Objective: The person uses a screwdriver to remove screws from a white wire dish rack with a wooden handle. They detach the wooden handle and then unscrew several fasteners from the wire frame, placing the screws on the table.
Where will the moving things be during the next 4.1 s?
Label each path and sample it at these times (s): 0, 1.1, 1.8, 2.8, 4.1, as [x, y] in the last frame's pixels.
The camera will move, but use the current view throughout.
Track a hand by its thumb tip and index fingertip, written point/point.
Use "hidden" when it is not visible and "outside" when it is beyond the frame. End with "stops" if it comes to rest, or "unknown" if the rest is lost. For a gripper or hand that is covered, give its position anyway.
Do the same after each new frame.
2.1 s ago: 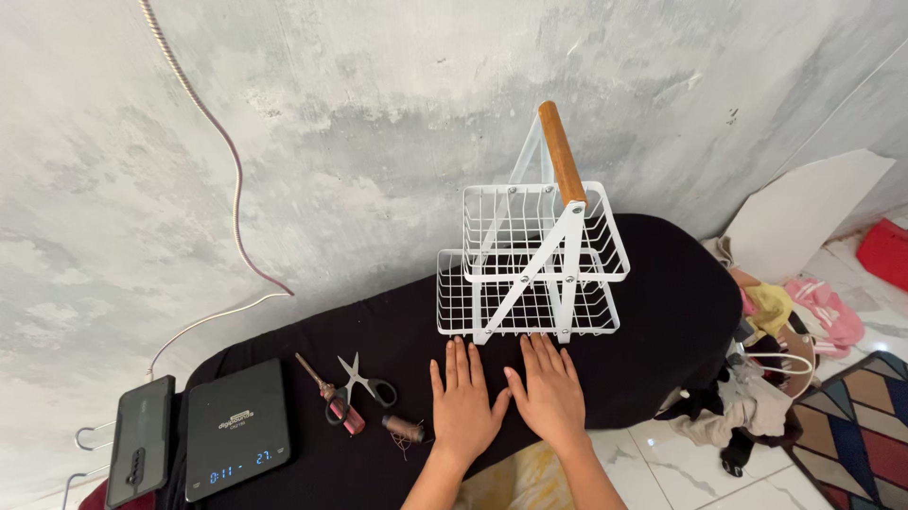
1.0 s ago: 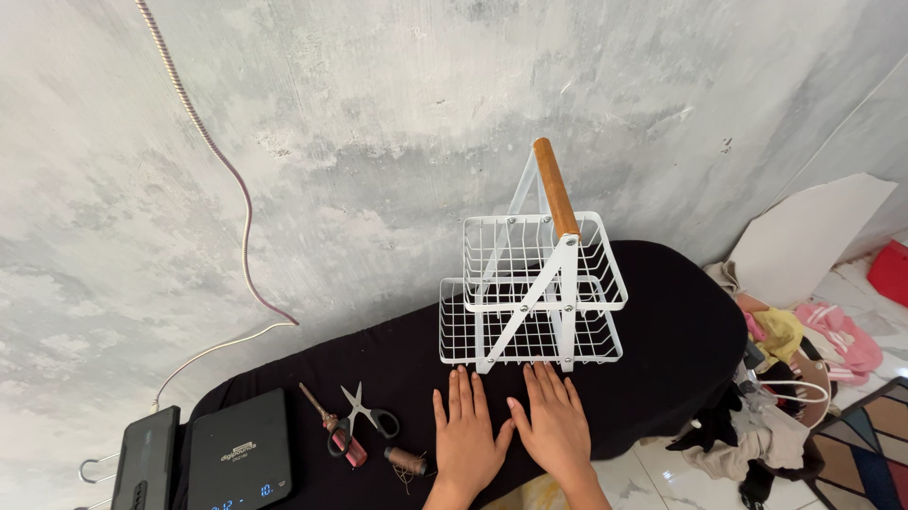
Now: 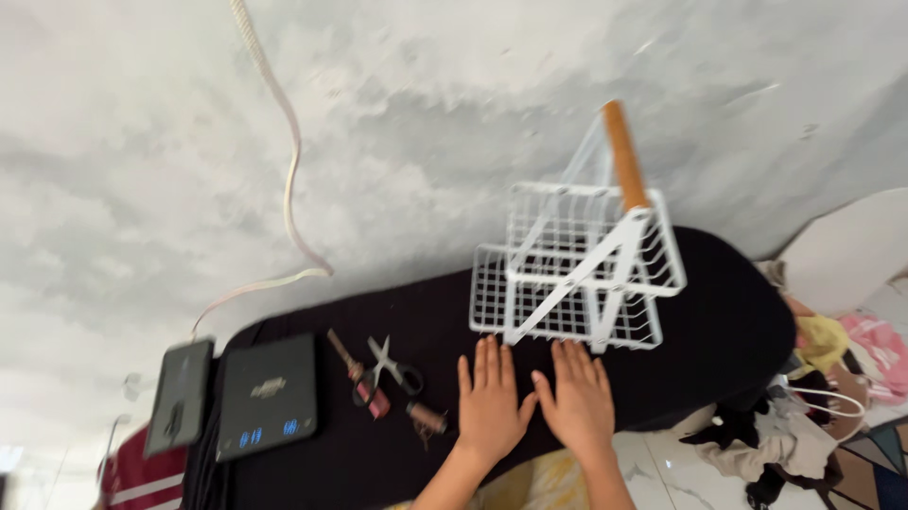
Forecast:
white wire rack with wooden handle: [582, 264] [582, 264] [582, 264] [582, 264] [564, 252]
pink-handled screwdriver: [360, 375] [349, 375] [343, 371] [523, 374] [715, 394]
black-handled scissors: [383, 364] [387, 364] [376, 367] [361, 372] [361, 372]
left hand: [533, 394]/[500, 347] [376, 408]/[354, 385] [373, 394]/[360, 376] [517, 441]/[522, 410] [666, 230]/[653, 167]
right hand: [537, 372]/[561, 343] [389, 399]/[389, 387] [415, 408]/[383, 391] [540, 387]/[534, 371] [733, 428]/[743, 401]

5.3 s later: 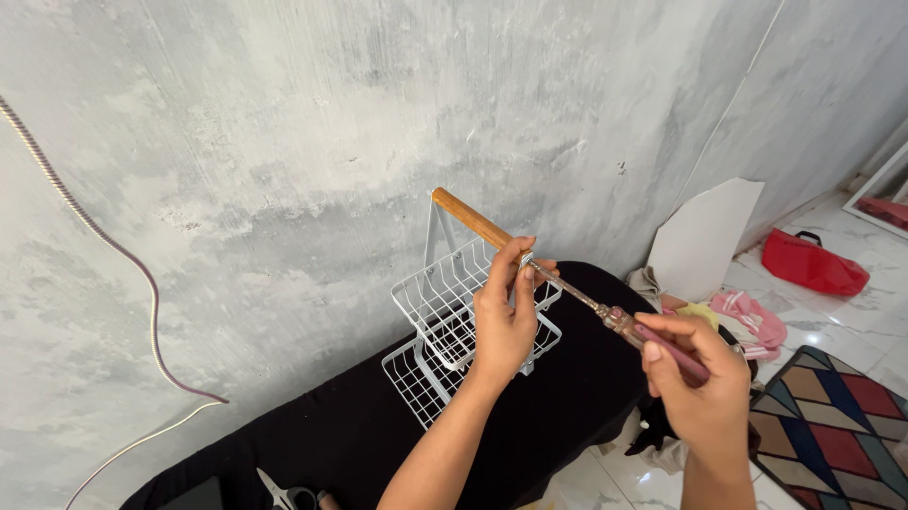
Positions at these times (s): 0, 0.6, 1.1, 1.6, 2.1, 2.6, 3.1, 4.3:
right hand: [648, 343]/[644, 319] [632, 341]/[630, 308] [629, 354]/[630, 310] [642, 346]/[615, 315] [631, 346]/[643, 318] [642, 328]/[649, 297] [630, 341]/[650, 319] [633, 351]/[647, 312]

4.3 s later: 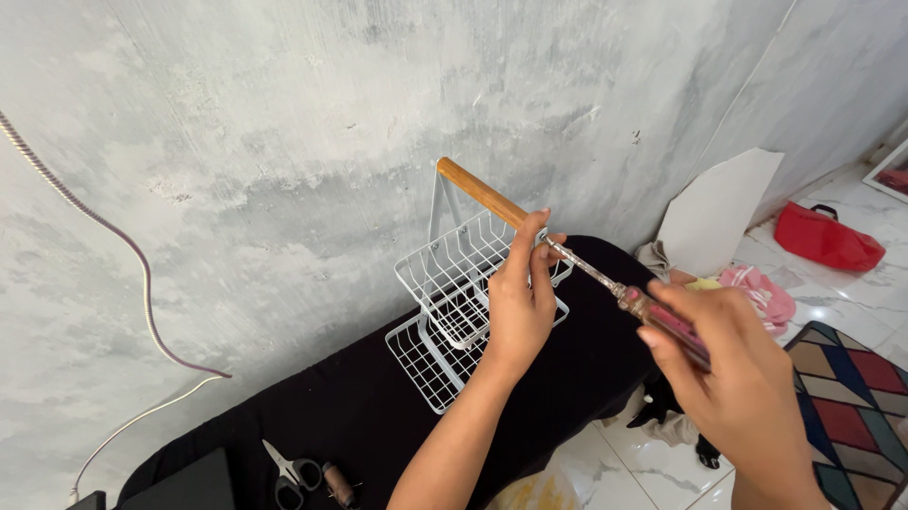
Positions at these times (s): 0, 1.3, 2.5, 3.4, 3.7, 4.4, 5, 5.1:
right hand: [651, 336]/[668, 296] [649, 318]/[665, 301] [647, 340]/[678, 300] [641, 324]/[663, 303] [642, 329]/[650, 305] [645, 332]/[645, 315] [651, 328]/[666, 298] [649, 331]/[659, 302]

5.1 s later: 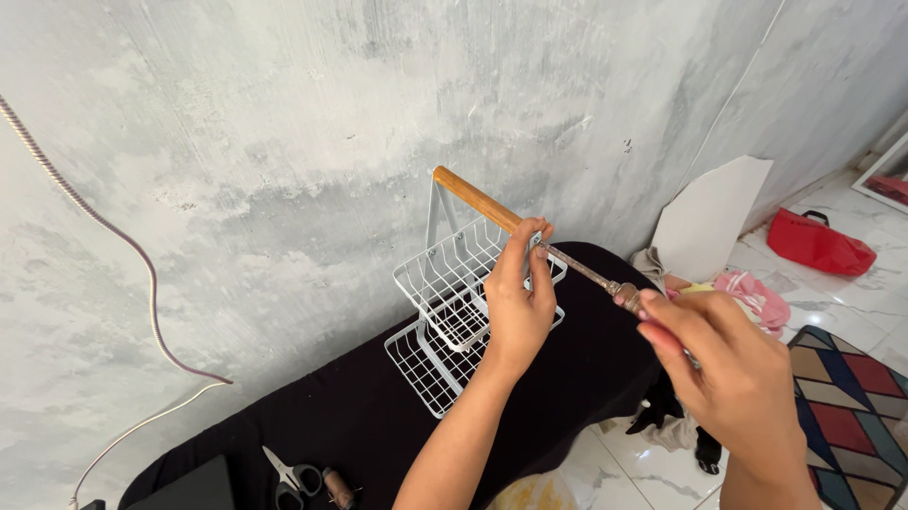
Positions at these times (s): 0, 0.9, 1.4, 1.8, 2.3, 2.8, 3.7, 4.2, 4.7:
right hand: [643, 326]/[651, 297] [643, 327]/[653, 295] [652, 311]/[667, 295] [641, 325]/[651, 299] [646, 325]/[663, 296] [681, 305]/[694, 277] [670, 304]/[684, 302] [658, 331]/[691, 306] [667, 330]/[664, 322]

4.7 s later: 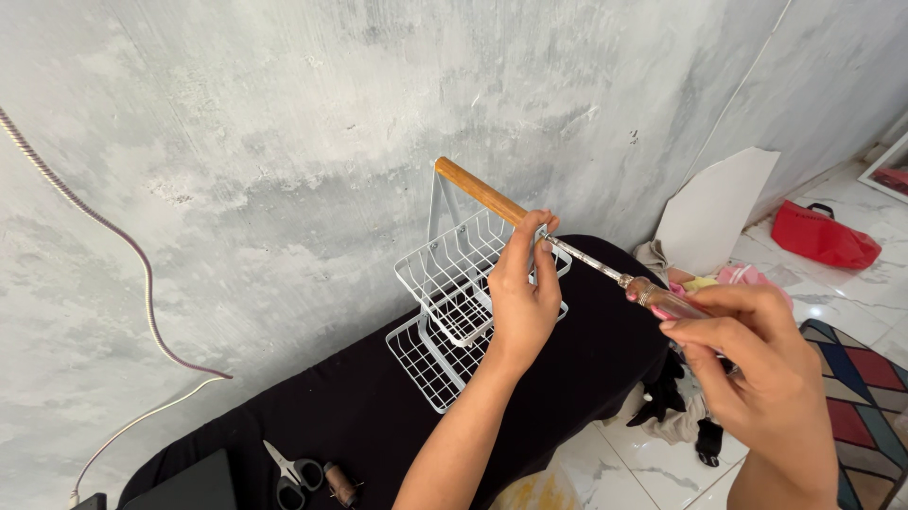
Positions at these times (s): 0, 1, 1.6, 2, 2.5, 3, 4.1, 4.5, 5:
pink-handled screwdriver: [640, 290] [641, 290] [642, 289] [641, 292] [646, 289] [654, 287] [574, 221] [561, 225] [556, 229]
right hand: [674, 330]/[672, 322] [677, 309]/[689, 279] [661, 327]/[691, 289] [669, 328]/[665, 312] [670, 318]/[675, 291] [679, 308]/[689, 285] [547, 232]/[558, 241] [545, 237]/[564, 237] [545, 240]/[565, 243]

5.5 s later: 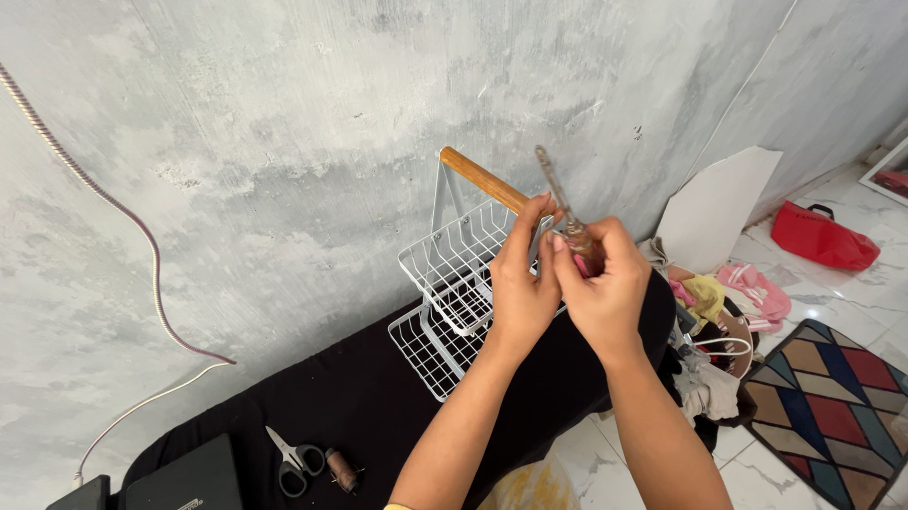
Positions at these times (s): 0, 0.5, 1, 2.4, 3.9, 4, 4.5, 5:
white wire rack with wooden handle: [468, 280] [471, 278] [481, 280] [481, 280] [488, 286] [489, 288] [496, 295] [498, 283]
pink-handled screwdriver: [572, 227] [611, 250] [513, 340] [555, 378] [554, 220] [557, 219] [604, 280] [580, 272]
small silver screw: [560, 246] [572, 262] [478, 352] [355, 421] stops
left hand: [555, 236]/[543, 195] [558, 247]/[528, 185] [468, 352]/[470, 349] [365, 347]/[359, 338] [524, 322]/[452, 286] [536, 327]/[457, 292] [581, 365]/[500, 310] [516, 257]/[513, 252]
right hand: [558, 237]/[578, 242] [580, 266]/[587, 268] [487, 355]/[494, 347] [533, 387]/[535, 384] [534, 254]/[532, 247] [544, 245]/[545, 244] [595, 292]/[581, 283] [583, 276]/[564, 261]

